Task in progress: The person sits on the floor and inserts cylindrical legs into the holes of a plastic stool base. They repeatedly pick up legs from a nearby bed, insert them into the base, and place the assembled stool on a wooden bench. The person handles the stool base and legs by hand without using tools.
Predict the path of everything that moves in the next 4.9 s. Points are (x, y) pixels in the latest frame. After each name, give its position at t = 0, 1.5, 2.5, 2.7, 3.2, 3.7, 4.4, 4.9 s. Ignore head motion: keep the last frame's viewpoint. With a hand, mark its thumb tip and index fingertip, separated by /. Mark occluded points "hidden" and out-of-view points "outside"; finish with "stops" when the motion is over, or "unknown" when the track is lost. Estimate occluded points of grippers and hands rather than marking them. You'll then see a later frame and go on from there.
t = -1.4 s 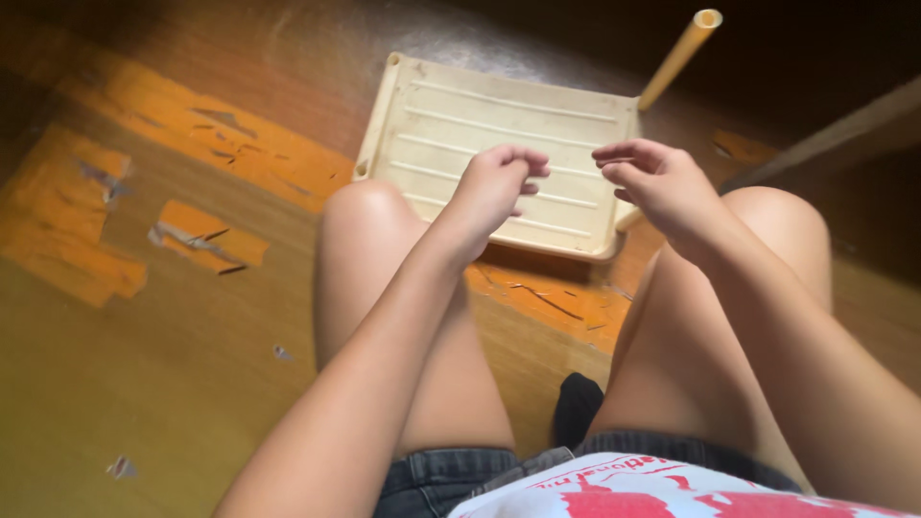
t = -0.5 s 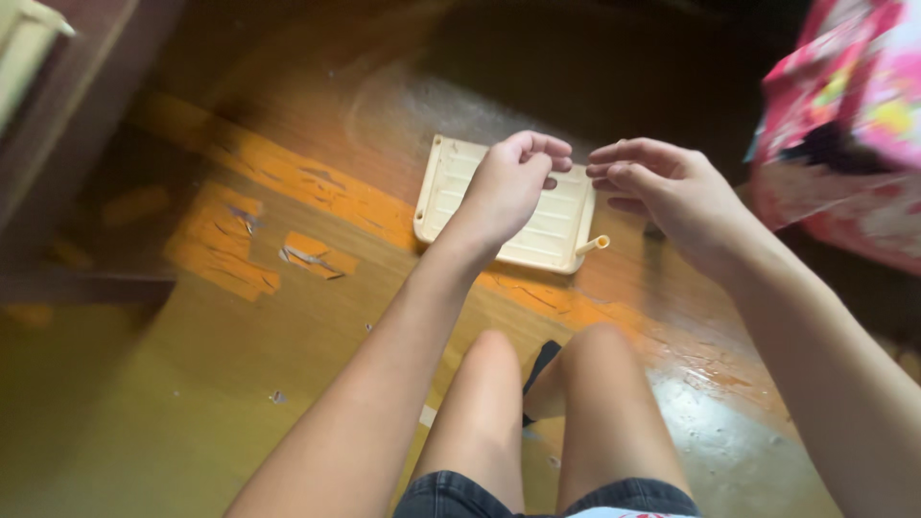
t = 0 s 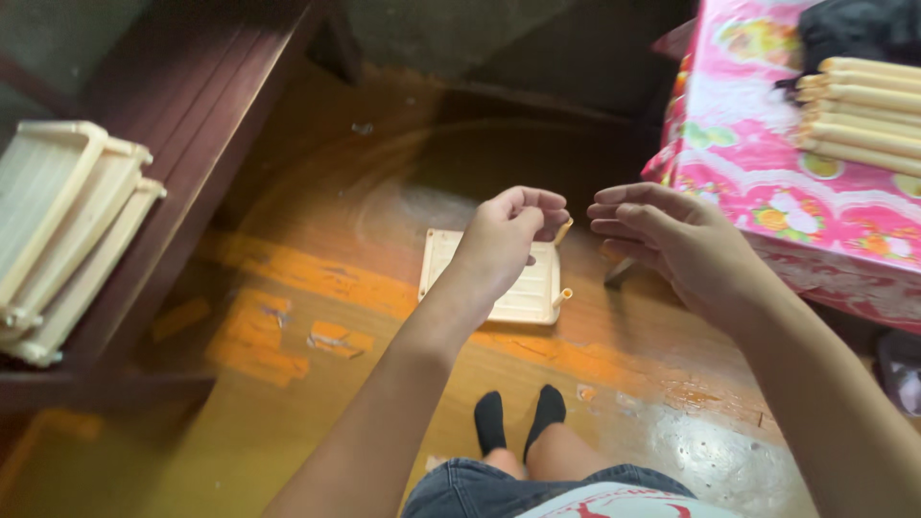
cream plastic tube leg: (878, 69) (878, 69) (878, 69) (878, 69) outside outside outside outside
left hand: (537, 212)/(560, 208) outside outside outside outside/(919, 58) outside/(912, 50) outside outside
right hand: (627, 208)/(602, 199) outside outside outside outside outside outside outside

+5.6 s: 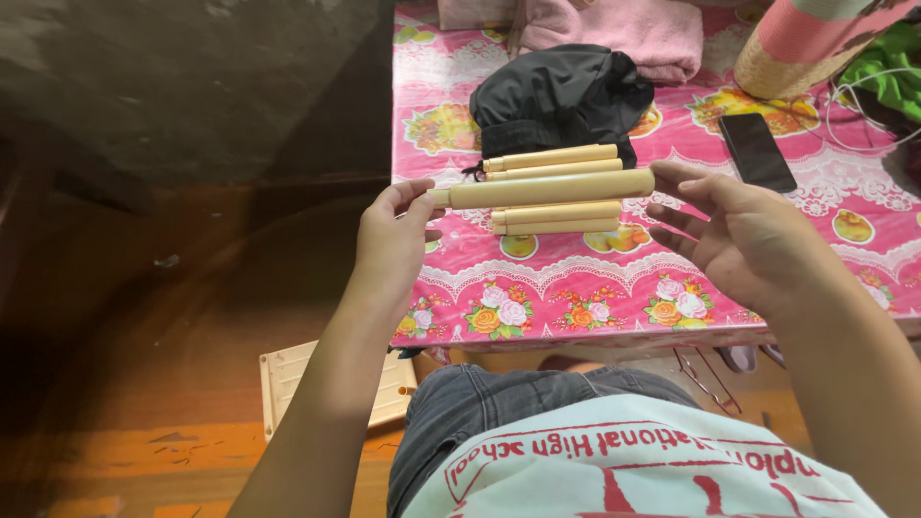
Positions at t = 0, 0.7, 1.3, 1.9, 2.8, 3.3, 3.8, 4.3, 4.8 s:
cream plastic tube leg: (544, 189) (311, 354) outside outside outside outside outside (55, 506) (75, 490)
left hand: (427, 195)/(434, 184) (173, 405)/(192, 372) outside outside outside outside outside (71, 487)/(84, 489) (91, 494)/(108, 471)
right hand: (691, 188)/(659, 171) (469, 305)/(444, 281) (91, 488)/(94, 459) outside outside outside outside outside/(3, 513) (40, 511)/(52, 487)

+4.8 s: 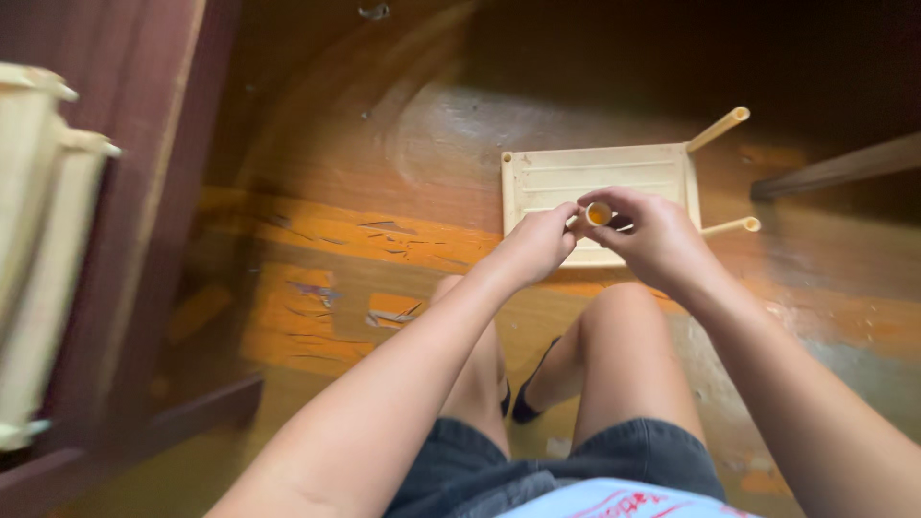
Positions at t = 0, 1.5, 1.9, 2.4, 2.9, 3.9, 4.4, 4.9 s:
cream plastic tube leg: (587, 219) (520, 234) stops
left hand: (570, 232)/(580, 209) (525, 227)/(533, 224) (520, 219)/(528, 217) (518, 214)/(526, 212) (519, 212)/(524, 214) (517, 207)/(521, 215) (524, 218)/(528, 225) (521, 220)/(530, 226)
right hand: (585, 230)/(585, 203) (537, 225)/(532, 206) (530, 227)/(555, 213) (521, 228)/(556, 209) (514, 219)/(548, 216) (519, 225)/(564, 221) (523, 223)/(560, 218) (520, 224)/(555, 220)

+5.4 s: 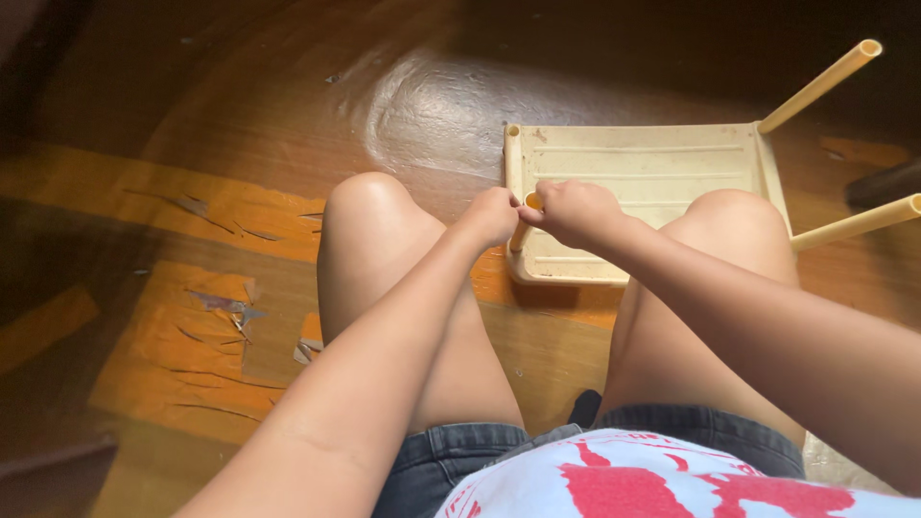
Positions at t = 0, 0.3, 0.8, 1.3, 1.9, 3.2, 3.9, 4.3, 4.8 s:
cream plastic tube leg: (524, 223) (527, 184) stops
left hand: (514, 211)/(517, 211) (509, 187)/(517, 184) (545, 140)/(568, 134) (605, 152)/(634, 144) unknown
right hand: (517, 212)/(551, 204) (551, 187)/(559, 178) (649, 122)/(625, 117) (860, 105)/(806, 90) unknown

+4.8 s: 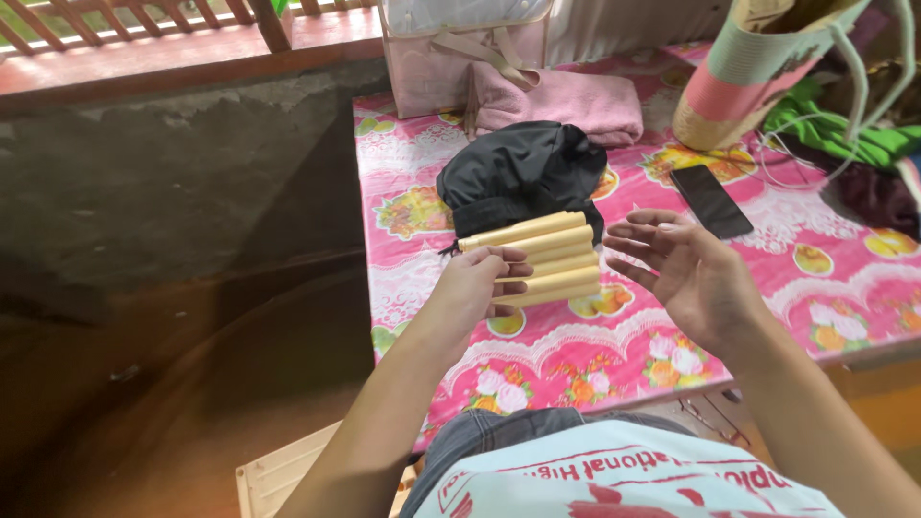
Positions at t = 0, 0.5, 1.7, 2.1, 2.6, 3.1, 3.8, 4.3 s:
cream plastic tube leg: (538, 243) (538, 243) (575, 212) (576, 221) (585, 230) (601, 254) (563, 297) (407, 415)
left hand: (501, 263)/(522, 259) (548, 240)/(553, 238) (516, 235)/(518, 240) (515, 240)/(515, 242) (520, 248)/(508, 244) (525, 281)/(509, 266) (488, 341)/(460, 326) (319, 513)/(308, 480)
right hand: (668, 229)/(636, 218) (689, 210)/(669, 210) (630, 194)/(625, 209) (631, 209)/(623, 217) (651, 213)/(636, 226) (693, 238)/(666, 243) (654, 268)/(629, 271) (511, 354)/(491, 353)

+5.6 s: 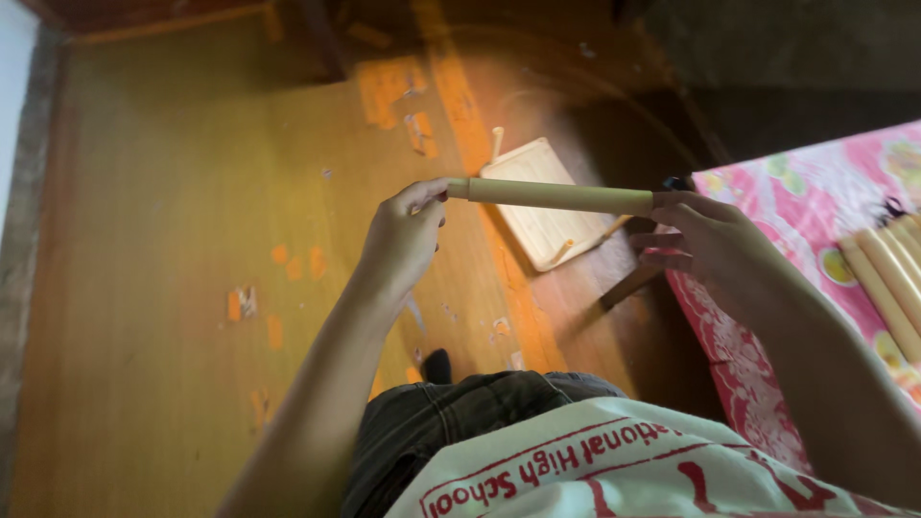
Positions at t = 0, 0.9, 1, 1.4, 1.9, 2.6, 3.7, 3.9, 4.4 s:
cream plastic tube leg: (553, 196) (447, 162) (446, 164) (456, 162) (516, 155) (621, 207) (678, 234) (670, 225) (633, 226)
left hand: (439, 203)/(452, 184) (347, 176)/(350, 154) (346, 176)/(350, 153) (359, 177)/(365, 154) (415, 151)/(429, 137) (571, 149)/(577, 150) (647, 237)/(660, 234) (648, 241)/(664, 238) (618, 239)/(630, 239)
right hand: (666, 209)/(643, 207) (541, 172)/(529, 173) (540, 176)/(528, 177) (554, 175)/(543, 173) (618, 181)/(604, 177) (660, 286)/(659, 285) (703, 225)/(705, 234) (680, 217)/(684, 224) (638, 212)/(647, 215)

